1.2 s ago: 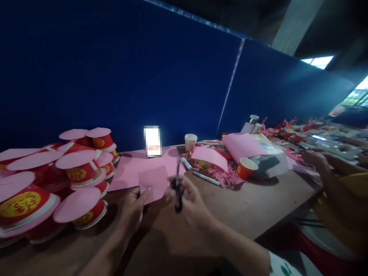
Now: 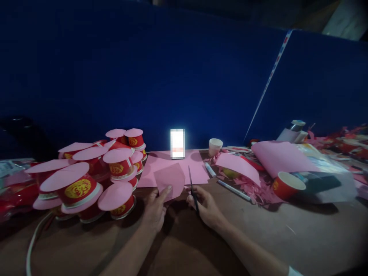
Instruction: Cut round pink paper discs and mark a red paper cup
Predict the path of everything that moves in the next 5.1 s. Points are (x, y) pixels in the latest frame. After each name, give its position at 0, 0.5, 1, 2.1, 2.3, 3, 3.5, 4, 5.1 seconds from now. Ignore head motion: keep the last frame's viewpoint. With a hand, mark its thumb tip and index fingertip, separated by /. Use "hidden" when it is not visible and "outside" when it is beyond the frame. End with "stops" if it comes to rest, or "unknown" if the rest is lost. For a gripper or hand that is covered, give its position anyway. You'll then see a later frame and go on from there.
right hand: (189, 198)/(187, 190) (187, 201)/(183, 192) (186, 201)/(182, 194) (185, 201)/(182, 196) (185, 202)/(182, 195) (185, 201)/(181, 194) (185, 201)/(182, 195) (185, 202)/(182, 194) (185, 202)/(181, 191)

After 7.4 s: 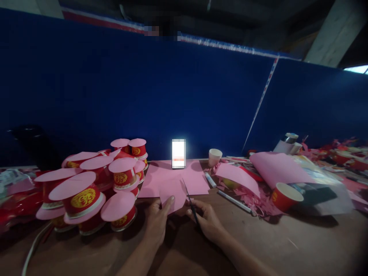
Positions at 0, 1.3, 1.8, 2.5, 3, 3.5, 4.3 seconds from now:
black-handled scissors: (190, 202) (200, 197) (200, 193) (198, 193) (200, 192) stops
left hand: (173, 197)/(174, 196) (173, 198)/(172, 195) (175, 199)/(174, 193) (175, 198)/(174, 194) (177, 202)/(175, 196) stops
right hand: (189, 210)/(183, 206) (197, 200)/(202, 202) (197, 194)/(203, 200) (197, 196)/(202, 201) stops

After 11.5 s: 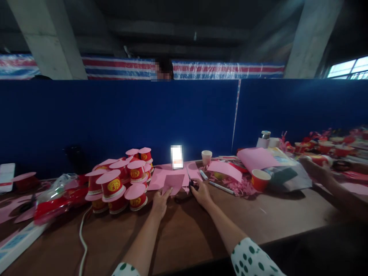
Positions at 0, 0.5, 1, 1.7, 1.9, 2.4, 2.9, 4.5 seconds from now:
right hand: (191, 186)/(190, 180) (186, 189)/(186, 184) (185, 190)/(185, 186) (186, 189)/(185, 184) (187, 189)/(186, 183) (188, 187)/(188, 181) (191, 184)/(192, 178) (193, 185)/(194, 183)

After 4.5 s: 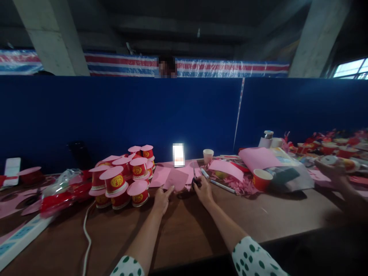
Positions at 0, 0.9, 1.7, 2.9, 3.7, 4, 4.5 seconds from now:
black-handled scissors: (195, 179) (194, 179) (194, 179) (189, 186) stops
right hand: (194, 182)/(195, 181) (193, 183)/(195, 180) (194, 183)/(195, 178) (186, 188)/(185, 184) stops

